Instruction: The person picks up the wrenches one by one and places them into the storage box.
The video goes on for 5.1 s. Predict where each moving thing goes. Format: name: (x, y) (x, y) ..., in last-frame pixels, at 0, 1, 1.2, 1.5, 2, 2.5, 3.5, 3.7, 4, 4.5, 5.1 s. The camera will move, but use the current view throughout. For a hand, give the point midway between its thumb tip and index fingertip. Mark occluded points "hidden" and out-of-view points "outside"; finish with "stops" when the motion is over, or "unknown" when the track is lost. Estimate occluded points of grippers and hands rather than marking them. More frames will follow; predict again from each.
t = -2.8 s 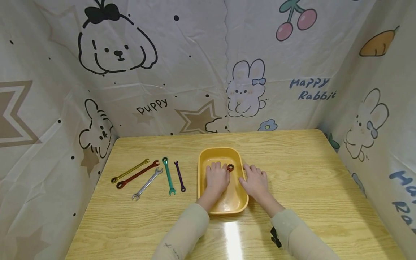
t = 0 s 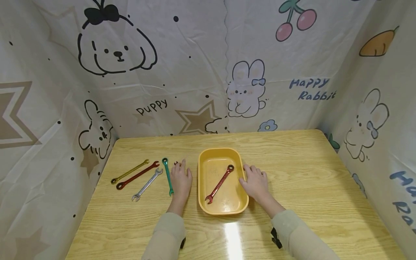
left hand: (187, 163) (181, 165) (179, 166) (178, 167) (179, 167) (180, 166) stops

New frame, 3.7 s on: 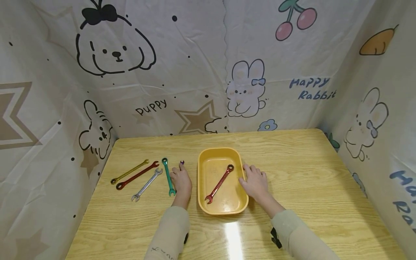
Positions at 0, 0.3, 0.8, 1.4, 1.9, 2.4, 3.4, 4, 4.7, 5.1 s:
small purple wrench: (181, 176) (181, 176) (181, 176) (182, 176) (182, 170) (185, 166) (199, 163) (206, 166) (208, 169) (210, 171)
left hand: (182, 167) (182, 166) (183, 167) (183, 166) (184, 161) (186, 157) (201, 156) (208, 157) (211, 158) (212, 160)

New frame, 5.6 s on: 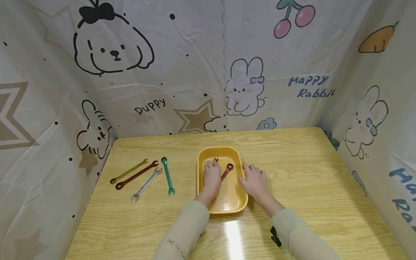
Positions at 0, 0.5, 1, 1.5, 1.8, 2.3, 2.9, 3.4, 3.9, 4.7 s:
left hand: (214, 162) (215, 164) (216, 164) (216, 165) (215, 166) (215, 167) (217, 168) (220, 167) (215, 162) (198, 157)

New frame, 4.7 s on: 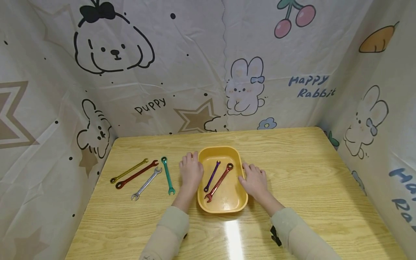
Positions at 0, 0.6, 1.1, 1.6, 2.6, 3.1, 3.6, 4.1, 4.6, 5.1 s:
left hand: (198, 156) (189, 158) (180, 162) (174, 163) (168, 164) stops

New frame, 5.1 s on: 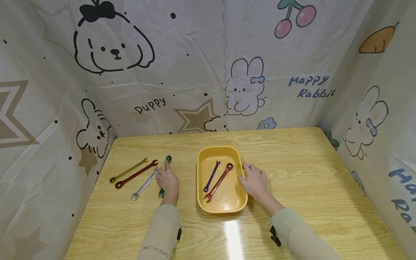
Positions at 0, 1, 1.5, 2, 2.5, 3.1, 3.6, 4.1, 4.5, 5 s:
green wrench: (164, 176) (165, 177) (166, 176) (170, 174) (175, 170) (184, 168) (193, 167) (202, 169) (209, 169) (214, 174)
left hand: (168, 167) (168, 167) (170, 166) (175, 164) (180, 161) (189, 159) (198, 159) (207, 161) (215, 162) (220, 166)

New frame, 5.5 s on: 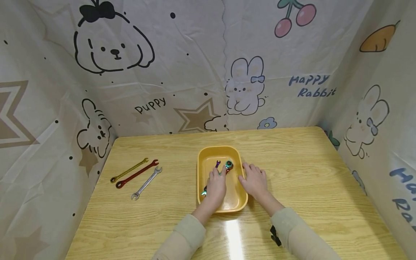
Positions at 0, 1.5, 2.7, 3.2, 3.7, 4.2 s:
green wrench: (217, 179) (220, 185) (221, 186) stops
left hand: (222, 171) (227, 176) (227, 177) (226, 180) (226, 179) (225, 173)

